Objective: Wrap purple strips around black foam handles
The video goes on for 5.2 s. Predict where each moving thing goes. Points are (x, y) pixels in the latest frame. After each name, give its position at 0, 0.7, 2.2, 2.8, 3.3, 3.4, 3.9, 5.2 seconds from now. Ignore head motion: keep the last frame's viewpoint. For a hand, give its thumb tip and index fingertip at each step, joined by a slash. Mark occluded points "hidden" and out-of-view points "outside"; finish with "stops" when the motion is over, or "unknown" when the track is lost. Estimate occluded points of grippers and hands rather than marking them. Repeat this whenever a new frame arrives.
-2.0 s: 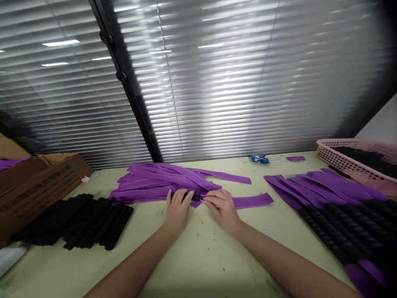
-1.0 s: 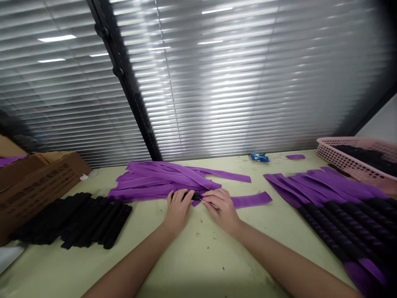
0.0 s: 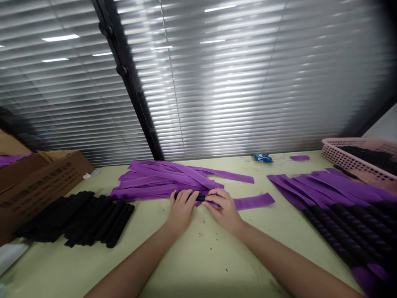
black ribbed foam handle: (192, 197) (191, 197) (195, 188) (197, 198) stops
left hand: (190, 202)/(198, 193) (189, 202)/(197, 193) (178, 185)/(177, 182) (179, 186)/(178, 186) (177, 183)/(176, 185) (177, 183)/(176, 185) (177, 183)/(176, 186) (177, 183)/(188, 186)
right hand: (205, 202)/(204, 201) (207, 201)/(204, 201) (209, 193)/(207, 187) (201, 204)/(201, 199) (200, 203)/(201, 201) (200, 203)/(201, 201) (200, 204)/(201, 202) (204, 202)/(204, 197)

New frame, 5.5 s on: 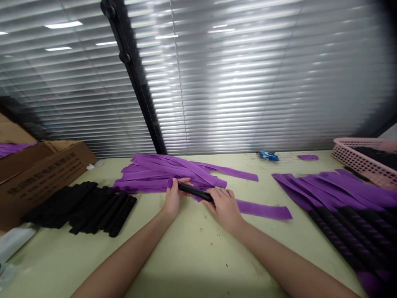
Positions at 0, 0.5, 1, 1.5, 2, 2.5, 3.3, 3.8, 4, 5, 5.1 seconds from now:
black ribbed foam handle: (195, 192) (194, 193) (196, 192) (196, 193) (192, 194) (195, 194) (191, 194) (191, 193) (196, 192) (187, 187) (188, 187)
purple fabric strip: (244, 208) (244, 214) (245, 215) (246, 216) (243, 218) (244, 217) (242, 220) (241, 217) (245, 216) (208, 198) (208, 198)
left hand: (177, 177)/(189, 180) (175, 177)/(183, 180) (179, 177)/(190, 180) (180, 176)/(191, 179) (174, 175)/(184, 178) (169, 175)/(181, 180) (173, 174)/(179, 180) (167, 173)/(175, 178) (172, 174)/(178, 179) stops

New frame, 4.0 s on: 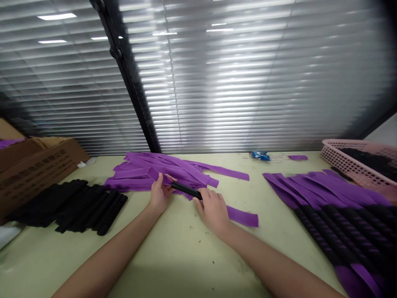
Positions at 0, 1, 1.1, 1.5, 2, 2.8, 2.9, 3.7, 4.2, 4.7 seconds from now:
black ribbed foam handle: (187, 190) (179, 185) (179, 185) (179, 185) (178, 190) (182, 191) (182, 191) (186, 191) (189, 190) (192, 188)
purple fabric strip: (234, 214) (198, 197) (199, 197) (198, 197) (225, 200) (227, 202) stops
left hand: (164, 172)/(170, 177) (165, 172)/(168, 175) (165, 172)/(168, 175) (165, 172)/(167, 175) (164, 172)/(167, 181) (167, 173)/(177, 177) (168, 174)/(176, 177) (160, 172)/(175, 177) (151, 175)/(167, 173) (168, 173)/(170, 176)
right hand: (196, 197)/(197, 194) (193, 199)/(196, 190) (193, 199)/(196, 191) (192, 199)/(194, 191) (196, 202)/(187, 190) (194, 200)/(193, 193) (194, 198)/(193, 189) (194, 198)/(193, 190) (197, 197)/(195, 191) (199, 193)/(197, 187)

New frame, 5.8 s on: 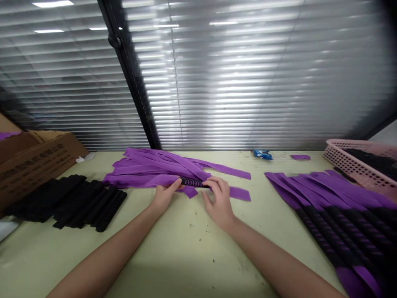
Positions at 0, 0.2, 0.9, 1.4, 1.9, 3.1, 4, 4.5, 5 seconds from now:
purple fabric strip: (233, 192) (214, 181) (221, 171) (220, 176) (221, 174) (219, 181) (218, 182) (221, 179) (224, 178)
left hand: (181, 179)/(180, 179) (175, 174)/(174, 178) (184, 182)/(179, 169) (172, 174)/(165, 164) (166, 171)/(160, 163) (173, 174)/(169, 164) (169, 173)/(164, 164) (179, 177)/(170, 165) (181, 179)/(172, 165)
right hand: (204, 192)/(200, 187) (198, 197)/(194, 199) (216, 176)/(225, 177) (218, 177)/(225, 177) (219, 176)/(226, 178) (209, 179)/(213, 180) (208, 179)/(213, 180) (212, 178)/(221, 171) (216, 175)/(216, 175)

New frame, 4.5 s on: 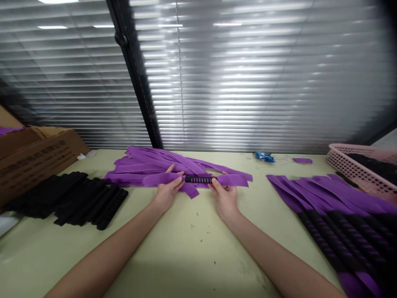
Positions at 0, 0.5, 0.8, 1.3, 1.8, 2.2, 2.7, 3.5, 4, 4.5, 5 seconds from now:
left hand: (181, 176)/(172, 164) (183, 179)/(174, 165) (184, 180)/(175, 166) (185, 181)/(175, 168) (178, 174)/(174, 168) (177, 177)/(172, 166) (180, 179)/(175, 167) (181, 177)/(177, 168) (183, 178)/(181, 177) (184, 176)/(181, 178) (183, 177)/(180, 175)
right hand: (214, 179)/(223, 172) (218, 176)/(218, 176) (216, 176)/(217, 179) (215, 176)/(214, 182) (228, 174)/(229, 172) (232, 175)/(231, 171) (215, 179)/(228, 172) (210, 182)/(228, 172) (211, 180)/(221, 175) (212, 180)/(222, 174) (215, 180)/(229, 173)

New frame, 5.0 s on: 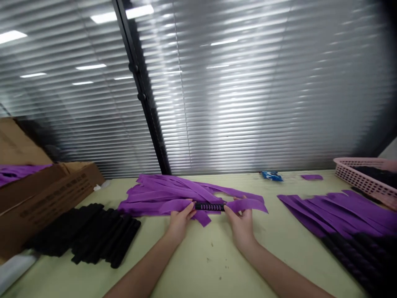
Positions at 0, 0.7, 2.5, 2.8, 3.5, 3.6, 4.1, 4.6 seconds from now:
purple fabric strip: (234, 205) (253, 224) hidden hidden hidden hidden hidden hidden
black ribbed foam handle: (126, 243) (126, 243) (126, 243) (126, 243) (139, 251) (143, 253) (144, 245) (192, 202)
left hand: (194, 203)/(191, 201) (202, 210)/(198, 205) (217, 238)/(222, 232) unknown
right hand: (226, 205)/(239, 197) (215, 223)/(210, 208) unknown

